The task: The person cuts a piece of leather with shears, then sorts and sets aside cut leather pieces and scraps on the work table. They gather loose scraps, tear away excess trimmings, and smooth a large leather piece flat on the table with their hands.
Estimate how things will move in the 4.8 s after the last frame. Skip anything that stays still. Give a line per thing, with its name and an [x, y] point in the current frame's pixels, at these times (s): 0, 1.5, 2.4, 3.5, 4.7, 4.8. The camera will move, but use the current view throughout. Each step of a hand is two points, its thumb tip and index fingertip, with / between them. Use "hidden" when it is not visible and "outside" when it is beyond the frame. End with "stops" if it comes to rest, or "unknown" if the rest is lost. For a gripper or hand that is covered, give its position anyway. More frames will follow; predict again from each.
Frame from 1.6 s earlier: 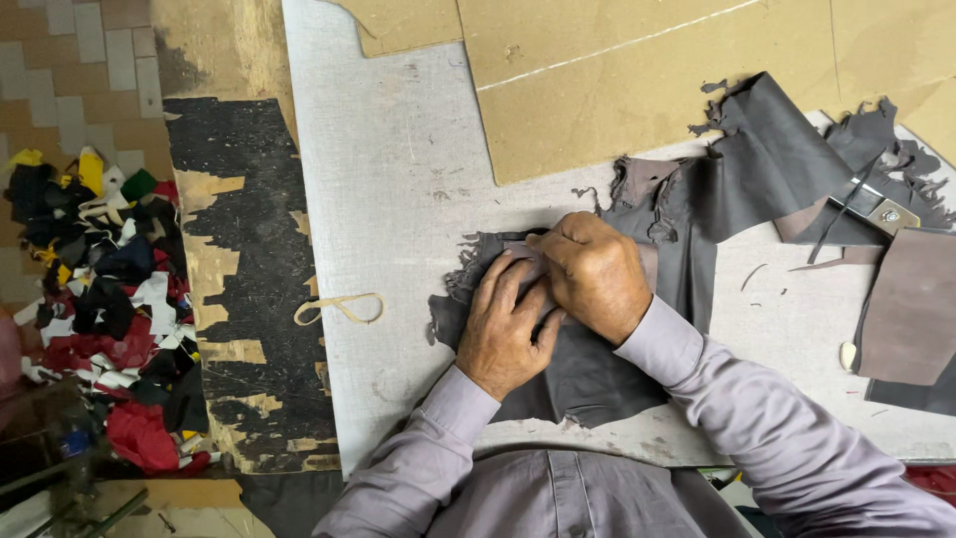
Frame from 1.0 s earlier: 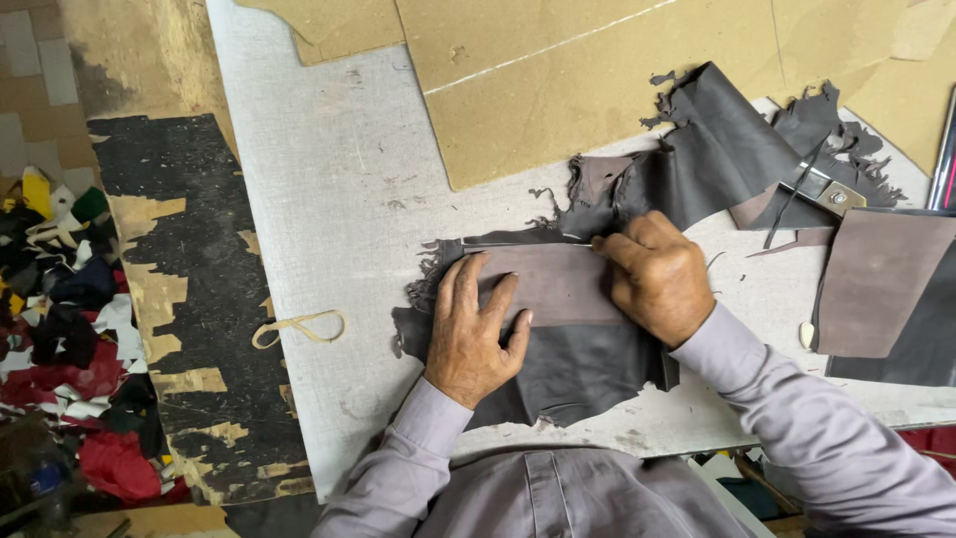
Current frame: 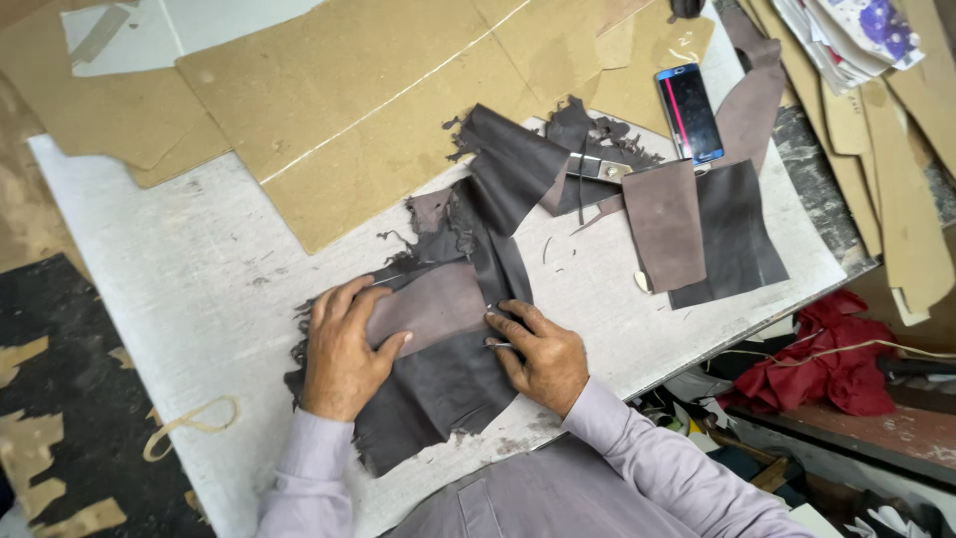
large ragged dark leather piece: [471, 351] [482, 352] [481, 271] [454, 274] [323, 367] [343, 376]
mauve rectangular leather piece: [426, 306] [169, 287] stops
slim metal utility knife: [500, 321] [551, 300] hidden [584, 370] [581, 319] [571, 335]
left hand: [407, 337]/[388, 293] [366, 376]/[346, 372] [451, 323]/[467, 343] [349, 318]/[269, 287] [163, 461]/[83, 505] [237, 421]/[143, 442]
right hand: [498, 344]/[492, 312] [532, 317]/[545, 313] [522, 477]/[486, 449] [587, 360]/[567, 344] [553, 371]/[566, 304] [540, 375]/[557, 318]

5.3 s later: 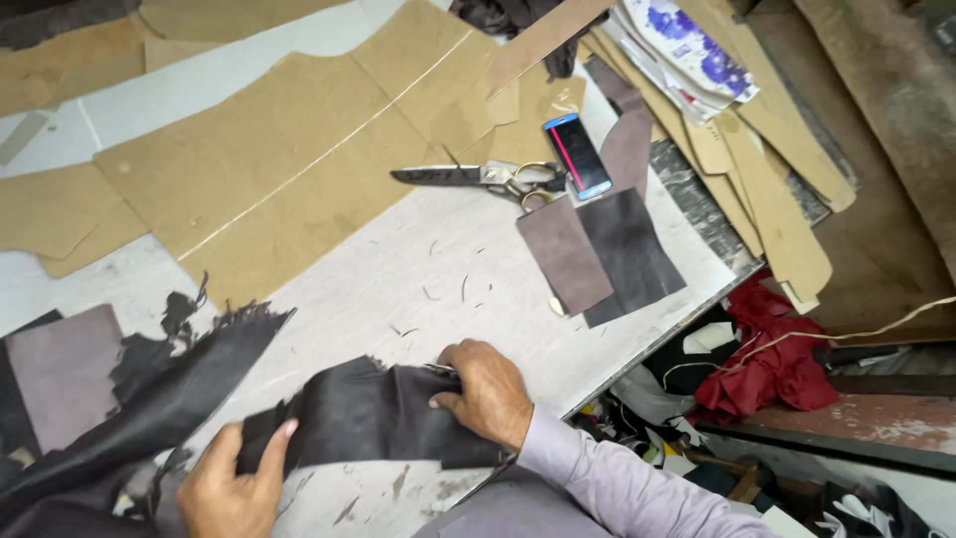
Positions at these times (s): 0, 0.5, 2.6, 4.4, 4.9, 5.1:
large ragged dark leather piece: [306, 421] [354, 421] hidden [325, 399] stops
slim metal utility knife: [439, 368] [521, 352] [490, 240] stops
left hand: [284, 428]/[249, 427] [271, 393]/[238, 402] unknown
right hand: [436, 402]/[445, 369] [494, 394]/[492, 385] [659, 103]/[656, 97] [654, 117]/[656, 103] unknown

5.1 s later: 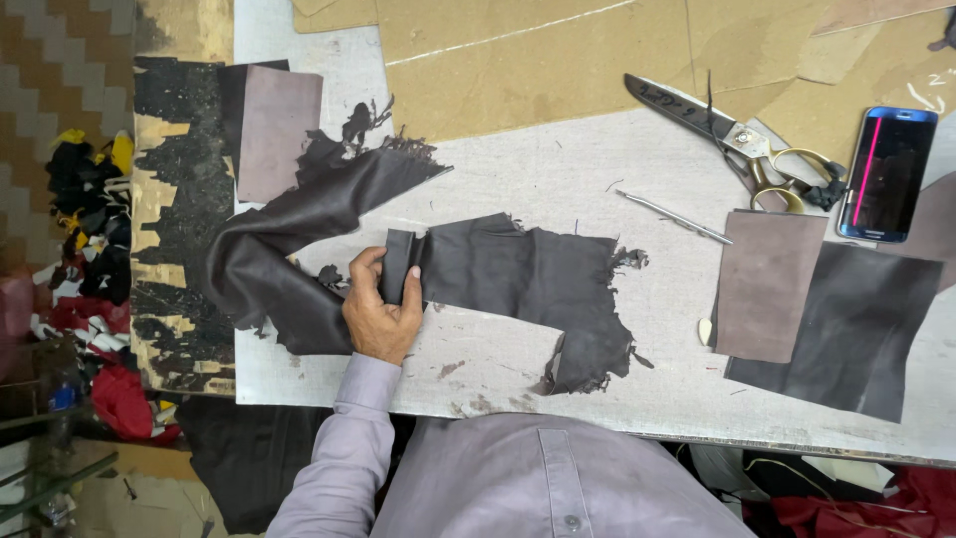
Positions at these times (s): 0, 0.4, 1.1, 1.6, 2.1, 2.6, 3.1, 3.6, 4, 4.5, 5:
large ragged dark leather piece: [426, 269] [417, 272] [315, 306] stops
slim metal utility knife: [674, 218] [674, 218] [674, 218] [674, 218] [674, 218] [666, 180] [448, 261] [448, 279] [493, 188] [475, 253] [647, 319]
rectangular cardboard template with hole: hidden [753, 243] [504, 284] [504, 293] [508, 293] [511, 287] [514, 289] [509, 287] [506, 282] [487, 284] [508, 294]
left hand: [414, 270]/[382, 249] [407, 273]/[397, 256] [452, 324]/[443, 287] [439, 313]/[432, 289] [453, 317]/[445, 301] [457, 304]/[449, 289] [452, 319]/[451, 293] [451, 317]/[449, 290] [455, 314]/[451, 289] [460, 315]/[464, 288] [477, 308]/[492, 270]

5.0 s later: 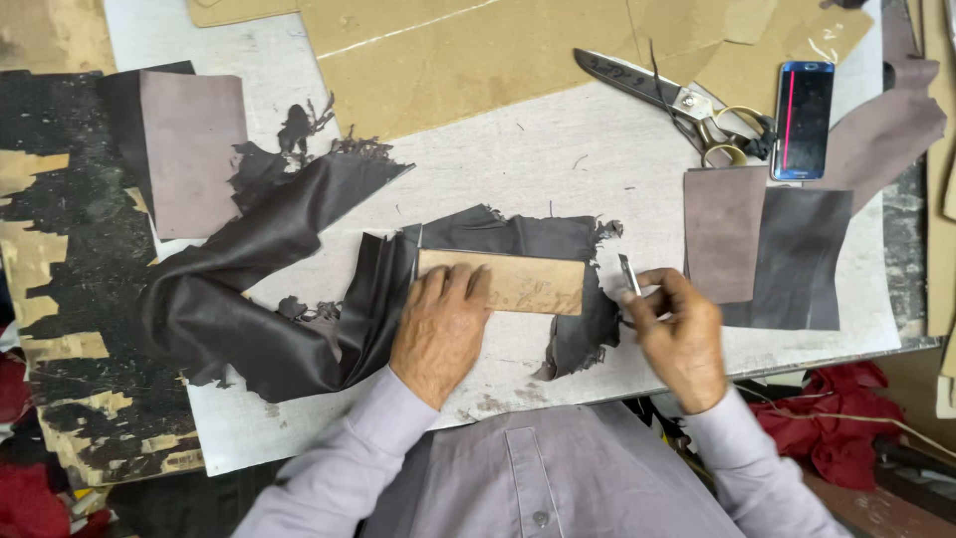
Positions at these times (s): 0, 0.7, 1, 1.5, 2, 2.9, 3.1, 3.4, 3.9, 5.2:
large ragged dark leather piece: [291, 344] [291, 344] [291, 344] [291, 344] [291, 344] [291, 344] [291, 344] [249, 269] [351, 315] [475, 253]
slim metal utility knife: [632, 279] [581, 296] [596, 396] [418, 310] [577, 316] [653, 400] [668, 416] [689, 440] hidden [634, 252]
rectangular cardboard template with hole: [503, 282] [511, 286] [507, 286] [506, 284] [503, 285] [561, 239] [502, 136] [482, 148] stops
dark leather trimming scrap: hidden hidden [537, 240] [537, 240] [537, 240] [571, 276] [546, 256] [656, 425] hidden hidden
left hand: [481, 302]/[490, 261] [498, 317]/[511, 269] [454, 284]/[498, 269] [431, 277]/[489, 263] [461, 267]/[491, 271] [528, 287]/[536, 220] [509, 182]/[485, 100] [420, 330]/[372, 275] [484, 379]/[472, 338] [382, 312]/[313, 268]
right hand: [626, 298]/[632, 283] [582, 311]/[586, 289] [590, 404]/[587, 380] [446, 328]/[417, 305] [596, 329]/[578, 311] [564, 253]/[561, 223] [592, 298]/[571, 273] [710, 443]/[685, 441] [540, 330]/[539, 335] [589, 267]/[637, 225]

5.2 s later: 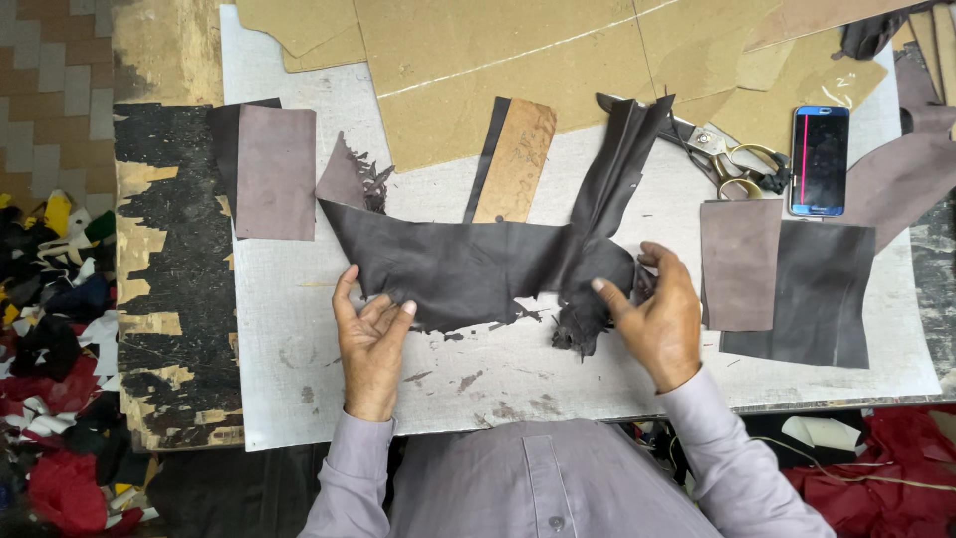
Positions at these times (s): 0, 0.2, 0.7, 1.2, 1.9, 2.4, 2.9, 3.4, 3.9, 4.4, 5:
large ragged dark leather piece: [500, 269] [491, 268] [509, 302] [504, 304] [483, 308] [489, 296] [475, 295] [504, 299] [489, 304] [472, 301] [472, 301]
slim metal utility knife: [648, 273] [642, 280] [671, 290] [672, 272] [686, 294] stops
left hand: [411, 312]/[357, 270] [409, 288]/[370, 252] [431, 333]/[363, 294] [368, 280]/[361, 262] [296, 277]/[278, 280] [299, 295]/[294, 294] [292, 298]/[241, 271] [370, 313]/[317, 288] [334, 305]/[291, 298] [478, 351]/[475, 333] [479, 353]/[476, 337]
right hand: [604, 284]/[650, 247] [612, 287]/[636, 277] [648, 306]/[672, 276] [637, 285]/[653, 270] [557, 382]/[609, 283] [434, 435]/[426, 306] [373, 401]/[374, 282] [458, 403]/[465, 285] [453, 454]/[424, 362] [733, 248]/[759, 198] [765, 233]/[778, 224]

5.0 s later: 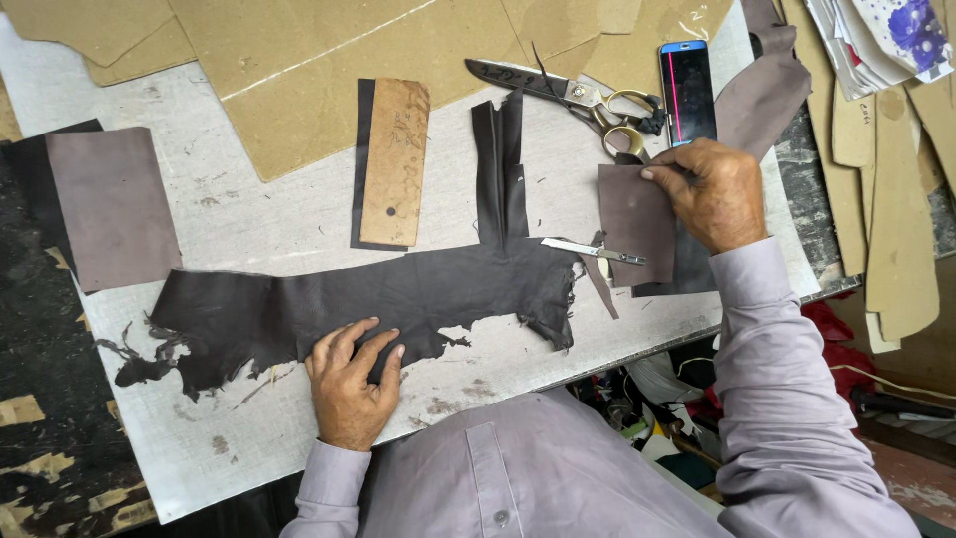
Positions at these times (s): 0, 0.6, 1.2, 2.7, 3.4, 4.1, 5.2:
mauve rectangular leather piece: [113, 206] [113, 206] [113, 206] [111, 200] [406, 281] [406, 293] [183, 232]
mauve tapered leather piece: [639, 221] [668, 175] [698, 169] stops
left hand: [400, 351]/[394, 336] [399, 351]/[392, 336] [399, 350]/[392, 335] [94, 279]/[103, 237] [350, 284]/[336, 253] [349, 290]/[350, 272] [404, 219]/[344, 177]
right hand: [650, 173]/[659, 161] [701, 150]/[715, 111] [786, 197]/[805, 156] [501, 256]/[509, 201] [460, 270]/[469, 248] [467, 284]/[459, 272] [613, 267]/[609, 268]

